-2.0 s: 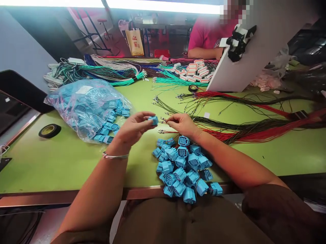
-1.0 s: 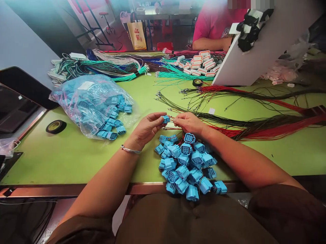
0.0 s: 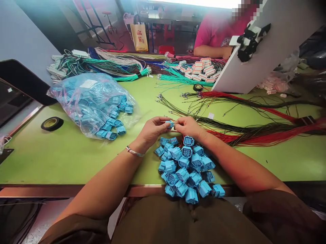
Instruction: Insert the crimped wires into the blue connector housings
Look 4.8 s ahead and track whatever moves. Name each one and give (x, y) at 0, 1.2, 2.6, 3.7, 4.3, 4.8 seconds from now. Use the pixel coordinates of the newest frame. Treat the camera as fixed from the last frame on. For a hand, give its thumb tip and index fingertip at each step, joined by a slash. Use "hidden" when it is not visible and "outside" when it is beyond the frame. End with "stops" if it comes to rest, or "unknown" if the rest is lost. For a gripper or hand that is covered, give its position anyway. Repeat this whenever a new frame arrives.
dark crimped wire: hidden (172, 111) (175, 123) (175, 123) (176, 127) hidden
left hand: (173, 123)/(171, 120) (170, 121)/(169, 119) (167, 120)/(169, 118) (170, 120)/(168, 118) (177, 124)/(173, 122) (166, 139)/(162, 134)
right hand: (174, 126)/(177, 131) (152, 97)/(155, 98) (176, 126)/(176, 131) (178, 127)/(177, 132) (177, 128)/(180, 132) unknown

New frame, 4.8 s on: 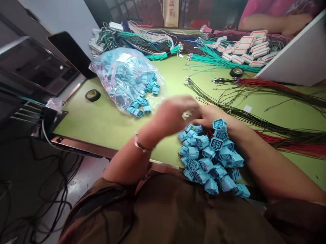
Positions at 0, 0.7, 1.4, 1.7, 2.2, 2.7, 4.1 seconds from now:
small blue connector housing: hidden (177, 101) (196, 108) (196, 107) (198, 110) (197, 110) (195, 108)
left hand: (197, 124)/(195, 118) (179, 100)/(179, 95) (197, 106)/(198, 101) (196, 106)/(196, 102) (201, 109)/(198, 105) (202, 109)/(199, 106) (199, 107)/(198, 104)

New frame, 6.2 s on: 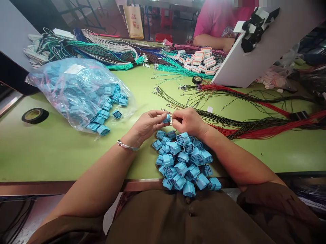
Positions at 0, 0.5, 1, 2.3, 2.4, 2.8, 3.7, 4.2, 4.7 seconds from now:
small blue connector housing: (117, 115) (117, 115) hidden (162, 115) (164, 115) (165, 115) (163, 115) (167, 117) (163, 115)
dark crimped wire: (173, 119) (182, 121) hidden hidden hidden hidden hidden hidden hidden
left hand: (169, 115)/(168, 115) (174, 119)/(173, 116) (137, 113)/(130, 111) (162, 114)/(165, 110) (163, 113)/(166, 110) (167, 118)/(165, 110) (169, 120)/(165, 111) (172, 122)/(168, 114) (169, 115)/(166, 112)
right hand: (174, 121)/(175, 124) (176, 111)/(176, 115) (165, 127)/(167, 129) (171, 117)/(172, 122) (171, 117)/(172, 123) (171, 116)/(174, 123) (172, 119)/(172, 120) (172, 120)/(173, 121) unknown

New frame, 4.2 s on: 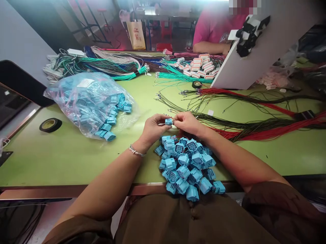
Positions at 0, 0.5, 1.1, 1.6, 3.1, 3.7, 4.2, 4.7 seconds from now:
small blue connector housing: (169, 122) (161, 120) (160, 120) (161, 121) (170, 124) hidden hidden hidden
dark crimped wire: hidden hidden (172, 103) (172, 114) (176, 124) hidden hidden hidden
left hand: (174, 127)/(170, 119) (170, 120)/(168, 117) (170, 121)/(167, 117) (167, 120)/(166, 116) (172, 122)/(171, 120) (200, 177)/(209, 148) (128, 112)/(130, 106) (142, 113)/(141, 104)

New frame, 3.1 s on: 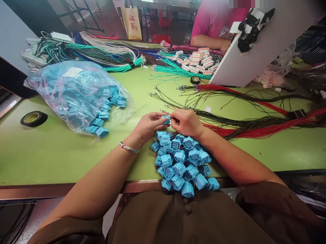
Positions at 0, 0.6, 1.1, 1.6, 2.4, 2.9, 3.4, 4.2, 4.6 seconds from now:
small blue connector housing: hidden hidden hidden (132, 108) (162, 116) (162, 117) stops
left hand: (169, 118)/(168, 116) (196, 175)/(206, 145) (122, 107)/(124, 100) (137, 108)/(136, 99) (161, 115)/(163, 110) (164, 119)/(164, 112) (165, 119)/(164, 112) (165, 118)/(163, 112) (167, 119)/(165, 113)
right hand: (172, 119)/(171, 122) (167, 124)/(167, 125) (168, 123)/(166, 125) (170, 119)/(169, 120) stops

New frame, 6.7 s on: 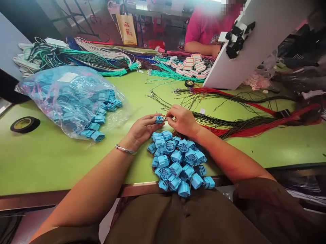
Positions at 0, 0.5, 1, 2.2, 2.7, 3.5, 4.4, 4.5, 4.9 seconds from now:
small blue connector housing: hidden hidden hidden hidden (126, 112) (160, 120) (159, 121) (160, 121) (157, 119)
left hand: (158, 119)/(161, 115) (162, 118)/(161, 117) (164, 118)/(162, 118) (113, 109)/(115, 105) (132, 112)/(129, 101) (161, 119)/(162, 114) (163, 120)/(163, 115) (165, 121)/(164, 116) (161, 116)/(161, 114)
right hand: (169, 117)/(167, 119) (165, 120)/(164, 122) (167, 121)/(166, 123) (164, 122)/(164, 123) (163, 119)/(163, 122) (168, 119)/(167, 124) (167, 123)/(166, 125) (166, 124)/(166, 126) (165, 106)/(162, 107)

